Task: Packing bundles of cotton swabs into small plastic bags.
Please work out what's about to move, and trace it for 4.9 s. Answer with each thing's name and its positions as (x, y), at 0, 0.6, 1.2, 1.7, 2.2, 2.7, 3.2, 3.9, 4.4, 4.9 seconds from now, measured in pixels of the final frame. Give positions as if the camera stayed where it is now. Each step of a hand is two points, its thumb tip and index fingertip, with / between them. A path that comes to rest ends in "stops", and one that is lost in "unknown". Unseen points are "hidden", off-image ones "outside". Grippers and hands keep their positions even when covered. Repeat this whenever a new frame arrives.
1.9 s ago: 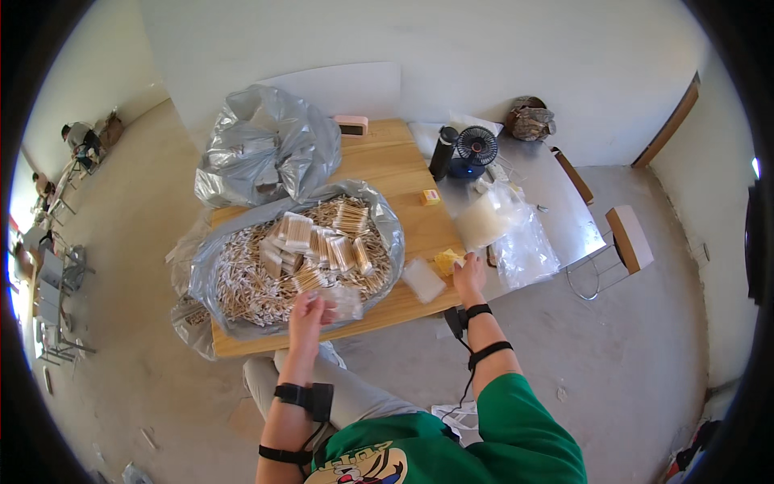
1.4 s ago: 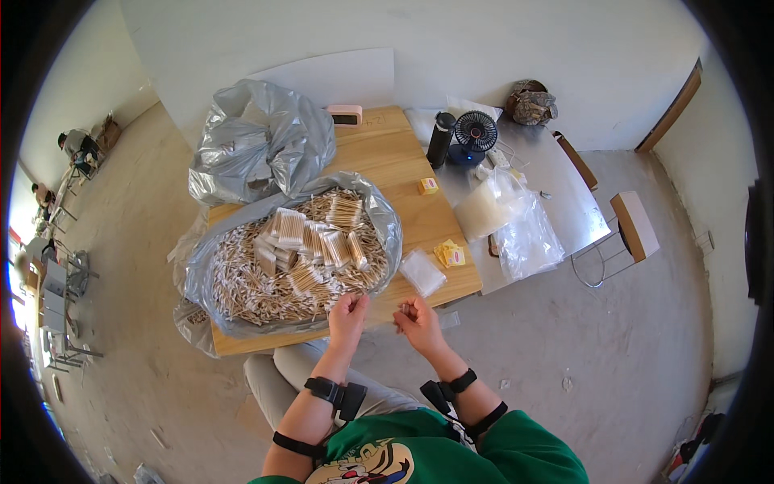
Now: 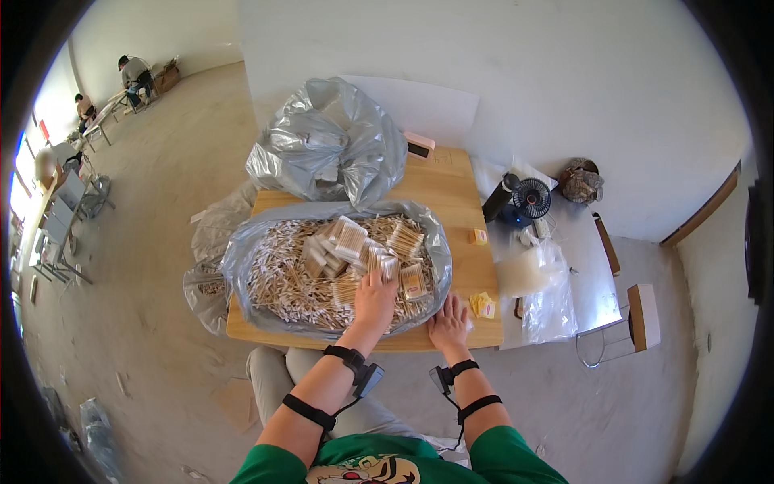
small clear plastic bag: (383, 264) (382, 275) (393, 300) (381, 295) (378, 307) (366, 309) (358, 302) (359, 307) (357, 301) (348, 294)
bundle of cotton swabs: (383, 264) (383, 275) (394, 300) (382, 295) (379, 305) (366, 306) (357, 297) (354, 301) (354, 296) (350, 292)
left hand: (392, 291)/(395, 280) (380, 293)/(384, 283) (349, 312)/(351, 301) (357, 306)/(364, 312) (363, 313)/(369, 324) (374, 315)/(374, 325) (369, 320)/(361, 323) (365, 320)/(357, 323) (357, 324)/(352, 321) (342, 301)/(332, 304)
right hand: (430, 316)/(441, 298) (446, 330)/(452, 318) (395, 304)/(407, 283) (388, 306)/(388, 292) (386, 329)/(370, 318) (379, 331)/(374, 313) (373, 324)/(371, 307) (382, 315)/(386, 298) (379, 310)/(377, 301) (370, 293)/(369, 284)

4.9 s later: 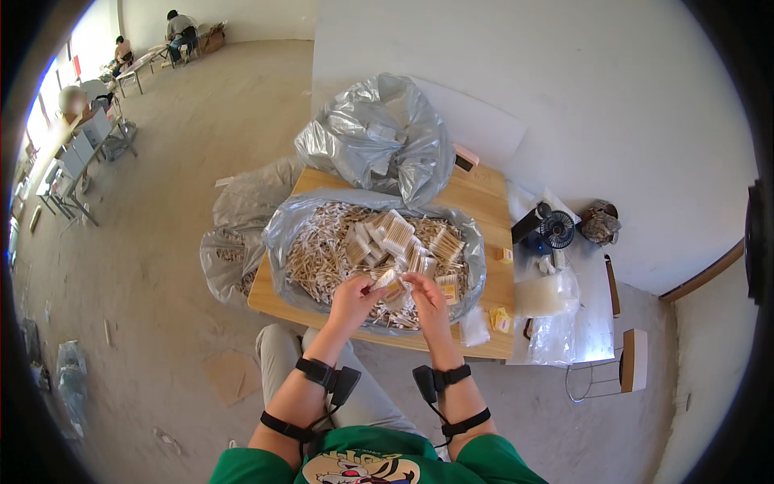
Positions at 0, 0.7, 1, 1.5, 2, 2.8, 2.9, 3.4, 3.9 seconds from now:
small clear plastic bag: (389, 284) (374, 281) (380, 298) (379, 298) (367, 291) (342, 278) (338, 279) (311, 280) (353, 298)
yellow paper label: hidden (374, 281) (380, 301) (379, 301) (366, 292) (351, 277) (349, 278) (349, 273) (499, 318)
bundle of cotton swabs: (388, 283) (375, 282) (382, 299) (382, 299) (377, 292) (374, 271) (373, 268) (373, 268) hidden
left hand: (382, 290)/(371, 291) (355, 267)/(351, 270) (368, 278)/(362, 286) (368, 284)/(361, 296) (353, 273)/(346, 285) (319, 263)/(314, 276) (314, 264)/(309, 276) (288, 269)/(287, 285) (331, 278)/(332, 289)
right hand: (410, 287)/(410, 278) (393, 276)/(389, 279) (395, 285)/(395, 287) (394, 283)/(391, 290) (383, 275)/(383, 283) (383, 265)/(389, 265) (373, 272)/(381, 265) (357, 278)/(361, 274) (499, 326)/(499, 321)

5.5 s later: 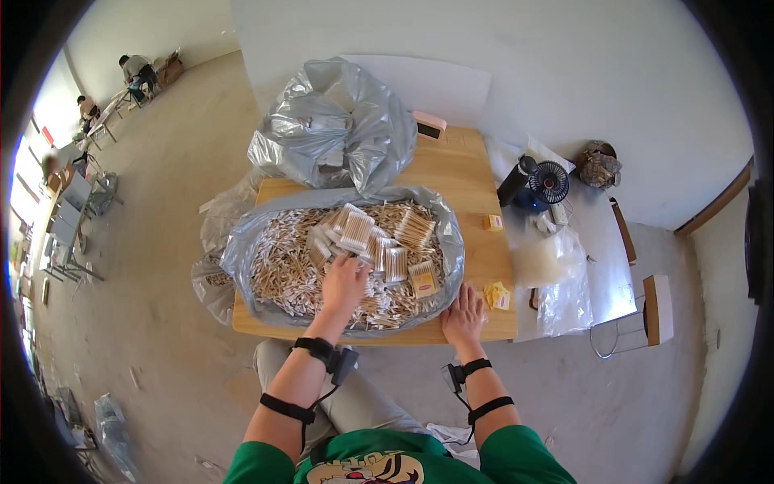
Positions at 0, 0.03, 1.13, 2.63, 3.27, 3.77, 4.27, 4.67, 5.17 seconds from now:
small clear plastic bag: (377, 252) (376, 252) (394, 295) (364, 312) (361, 292) (352, 288) (354, 297) (344, 292) (311, 285)
yellow paper label: hidden hidden hidden hidden hidden hidden (355, 299) (345, 292) (316, 285)
bundle of cotton swabs: (377, 252) (376, 252) (394, 295) (362, 310) (359, 289) (353, 290) (355, 296) (358, 290) (353, 274)
left hand: (366, 267)/(358, 266) (373, 267)/(363, 266) (379, 313)/(378, 319) (369, 322)/(362, 325) (355, 300)/(346, 299) (339, 282)/(336, 287) (336, 282)/(334, 292) (320, 280)/(318, 292) (292, 273)/(291, 288)
right hand: (446, 307)/(459, 287) (446, 307)/(459, 287) (395, 300)/(408, 282) (383, 316)/(381, 303) (381, 288)/(380, 280) (364, 274)/(364, 274) (366, 280)/(367, 285) (369, 271)/(376, 284) (356, 269)/(365, 260)

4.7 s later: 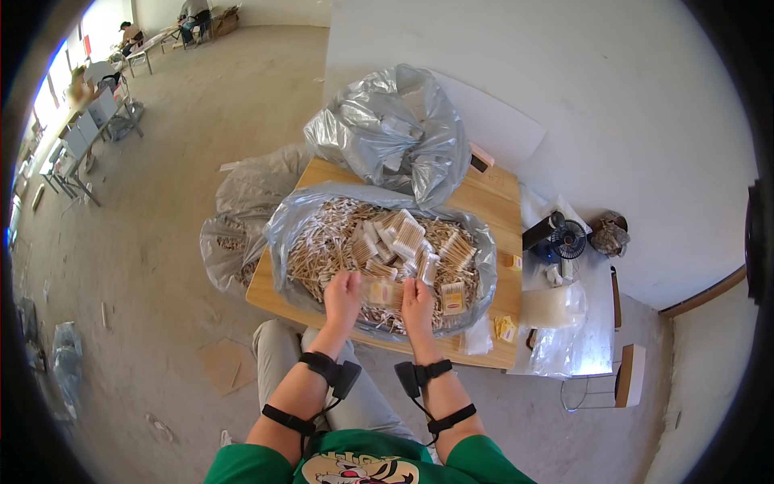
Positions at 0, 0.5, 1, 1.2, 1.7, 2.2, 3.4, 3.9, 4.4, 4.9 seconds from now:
small clear plastic bag: (379, 292) (347, 277) (348, 284) (332, 287) (378, 316) (440, 347) hidden hidden hidden hidden
yellow paper label: (380, 292) (352, 278) (375, 290) (436, 306) (501, 323) hidden hidden hidden hidden hidden
bundle of cotton swabs: (393, 293) (397, 277) (397, 275) (397, 275) (397, 275) (397, 275) hidden hidden hidden hidden
left hand: (359, 274)/(353, 285) (331, 260)/(325, 274) (324, 265)/(322, 280) (307, 266)/(310, 280) (358, 288)/(359, 303) (434, 331)/(428, 339) (375, 293)/(393, 272) (357, 289)/(374, 271) (361, 286)/(374, 274) (350, 284)/(366, 268)
right hand: (408, 278)/(409, 291) (403, 273)/(413, 267) (385, 282)/(385, 281) (444, 305)/(447, 302) (504, 330)/(511, 329) (447, 356)/(450, 347) (458, 332)/(471, 316) stops

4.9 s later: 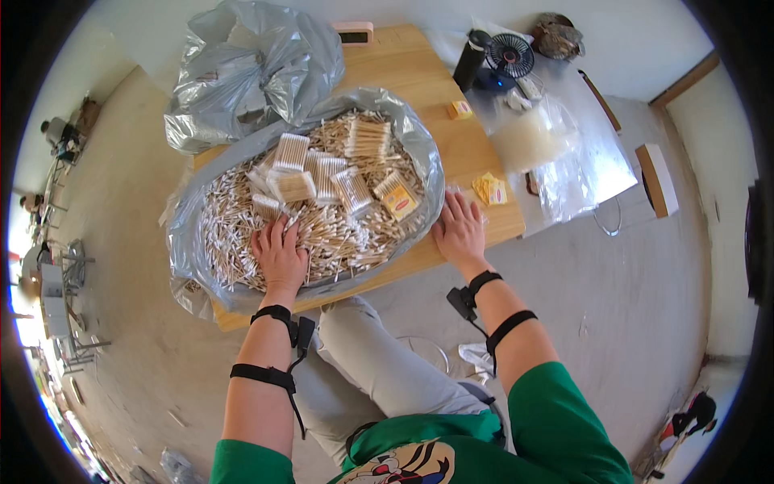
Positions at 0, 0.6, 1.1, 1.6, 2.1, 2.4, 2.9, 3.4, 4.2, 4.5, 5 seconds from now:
small clear plastic bag: (397, 196) (397, 196) (397, 196) (397, 196) (397, 191) (396, 184) (367, 234) (374, 259) (364, 229) (349, 227) (342, 220)
bundle of cotton swabs: (395, 194) (395, 194) (395, 194) (395, 194) (396, 188) (396, 184) (366, 233) (373, 261) (362, 229) (348, 229) (341, 225)
left hand: (293, 248)/(295, 222) (299, 246)/(298, 223) (306, 245)/(303, 224) (313, 241)/(309, 216) (328, 249)/(327, 228) (347, 250)/(343, 235) (360, 248)/(369, 255) (376, 259)/(372, 266) (346, 239)/(344, 237) (352, 232)/(342, 230) (321, 217)/(317, 225)
right hand: (438, 221)/(443, 197) (439, 223)/(443, 197) (444, 222)/(448, 198) (453, 214)/(458, 197) (408, 198)/(410, 170) (400, 184)/(413, 175) (393, 219)/(399, 213) (392, 251)/(387, 237) (396, 219)/(390, 211) (359, 211)/(357, 205) (370, 204)/(359, 212)

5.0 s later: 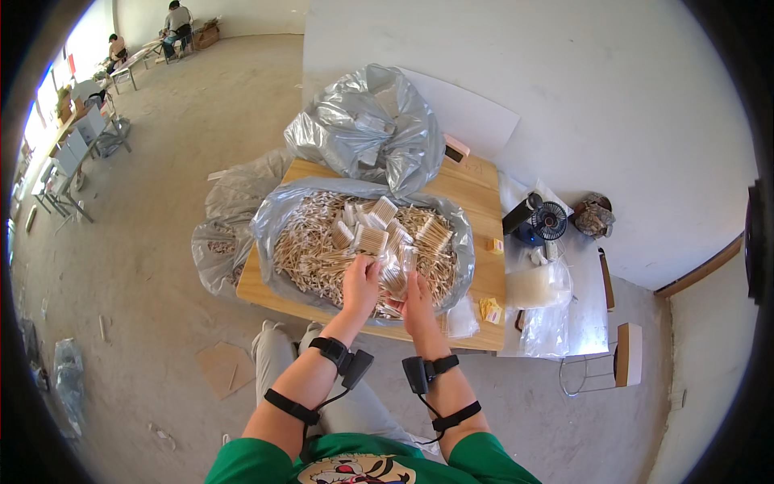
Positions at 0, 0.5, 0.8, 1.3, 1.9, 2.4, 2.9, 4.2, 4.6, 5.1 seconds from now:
small clear plastic bag: (393, 273) (396, 292) (387, 282) (364, 267) (377, 274) (368, 285) (396, 307) hidden hidden hidden
yellow paper label: hidden hidden hidden (371, 269) (446, 300) (494, 319) (486, 309) hidden hidden hidden
bundle of cotton swabs: (393, 276) (396, 293) (407, 286) (423, 259) (435, 261) stops
left hand: (379, 263)/(373, 267) (387, 273)/(379, 280) (371, 264)/(365, 271) (347, 253)/(343, 261) (359, 255)/(353, 261) (350, 268)/(344, 280) (380, 286)/(374, 295) (333, 265)/(323, 242) stops
right hand: (413, 274)/(400, 276) (411, 278)/(404, 286) (426, 270)/(420, 280) (438, 253)/(445, 252) (423, 291)/(422, 288) (497, 316)/(497, 318) (489, 314)/(492, 314) (439, 313)/(452, 299) stops

